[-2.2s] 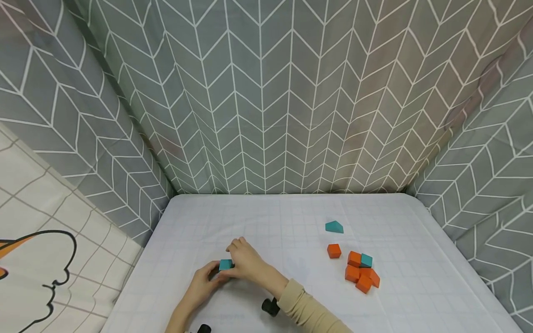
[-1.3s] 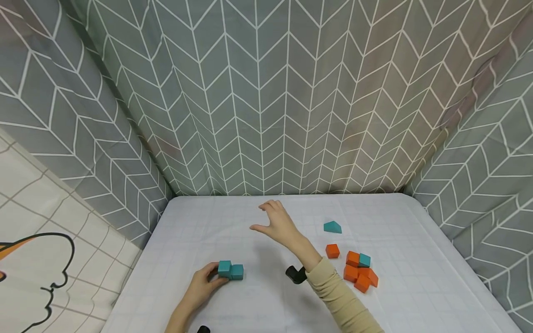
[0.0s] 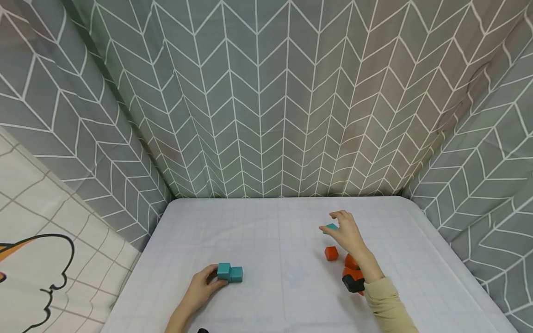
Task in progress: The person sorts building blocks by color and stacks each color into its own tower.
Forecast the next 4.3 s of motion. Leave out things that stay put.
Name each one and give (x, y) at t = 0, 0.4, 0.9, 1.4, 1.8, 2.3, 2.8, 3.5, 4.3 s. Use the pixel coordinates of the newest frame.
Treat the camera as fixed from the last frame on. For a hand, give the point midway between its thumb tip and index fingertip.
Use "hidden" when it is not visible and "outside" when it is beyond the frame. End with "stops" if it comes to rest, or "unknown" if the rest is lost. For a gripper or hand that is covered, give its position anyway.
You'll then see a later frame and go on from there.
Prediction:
teal cube: (364, 261) (364, 261) (364, 261) (363, 260) (364, 261) (363, 262) (364, 262) (360, 232) (314, 221)
right hand: (324, 224) (342, 236) (358, 254) (361, 261) (363, 267) (363, 268) (364, 268) (360, 237) (313, 226)

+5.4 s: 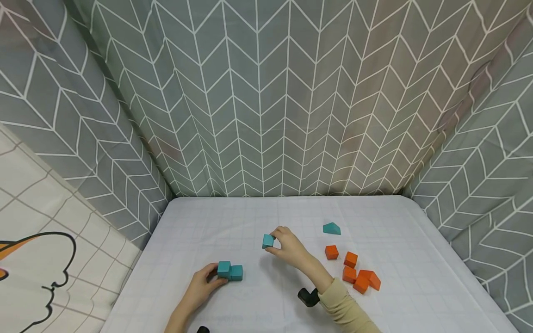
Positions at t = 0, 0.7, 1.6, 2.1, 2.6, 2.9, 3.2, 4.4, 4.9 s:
teal cube: (268, 241) (241, 262) (235, 267) stops
right hand: (265, 247) (238, 268) (233, 273) (235, 275) (236, 275) (235, 275) (237, 272) (288, 211) (312, 215)

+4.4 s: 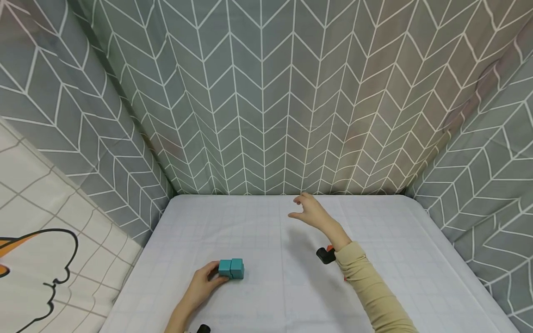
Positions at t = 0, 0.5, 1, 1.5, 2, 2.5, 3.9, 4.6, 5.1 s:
teal triangular block: (333, 227) (333, 227) (333, 227) (329, 228) (329, 227) (328, 223) (247, 236) (229, 260) (227, 263)
right hand: (290, 211) (314, 214) (324, 224) (328, 231) (329, 231) (327, 226) (243, 240) (225, 266) (224, 269)

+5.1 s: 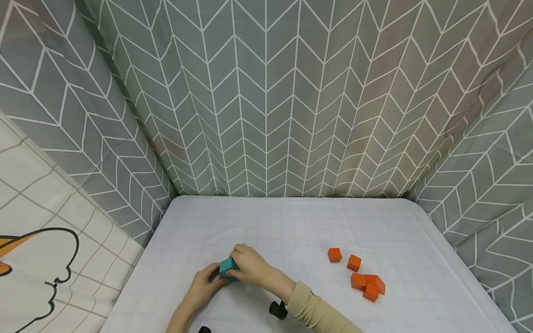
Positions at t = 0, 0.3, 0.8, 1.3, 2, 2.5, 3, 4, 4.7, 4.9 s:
orange cube: (335, 254) (335, 254) (335, 254) (335, 254) (335, 254) (335, 254) (335, 254) (336, 258) (314, 224) (295, 241)
left hand: (226, 276) (226, 276) (226, 276) (226, 276) (217, 249) (304, 225) (330, 255) (334, 263) (311, 229) (294, 245)
right hand: (226, 271) (226, 270) (226, 270) (226, 270) (250, 229) (323, 221) (334, 256) (332, 265) (310, 233) (292, 248)

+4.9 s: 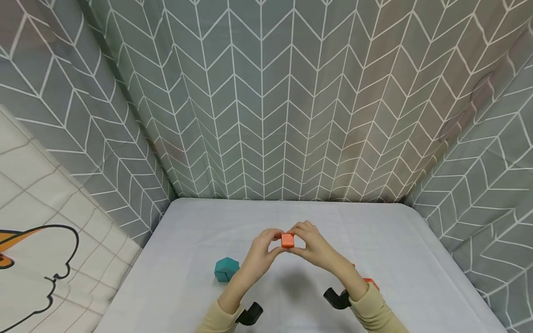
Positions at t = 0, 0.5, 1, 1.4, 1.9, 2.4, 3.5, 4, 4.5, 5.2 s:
orange cube: (287, 240) (272, 282) (270, 288) stops
left hand: (286, 245) (270, 286) (267, 293) stops
right hand: (285, 248) (269, 291) (266, 297) (266, 296) (266, 296) (266, 296) (267, 262) (301, 223) (336, 212) (359, 236)

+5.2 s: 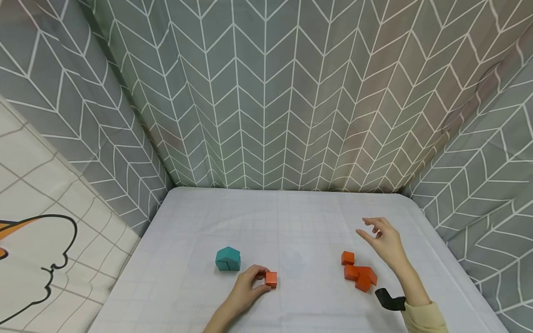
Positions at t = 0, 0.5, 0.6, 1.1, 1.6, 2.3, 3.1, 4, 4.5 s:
orange cube: (348, 258) (348, 258) (348, 258) (348, 257) (349, 256) (350, 254) (350, 254) (364, 237) (354, 213)
right hand: (360, 228) (357, 245) (355, 247) (348, 256) (346, 257) (347, 259) (347, 260) (362, 240) (352, 217)

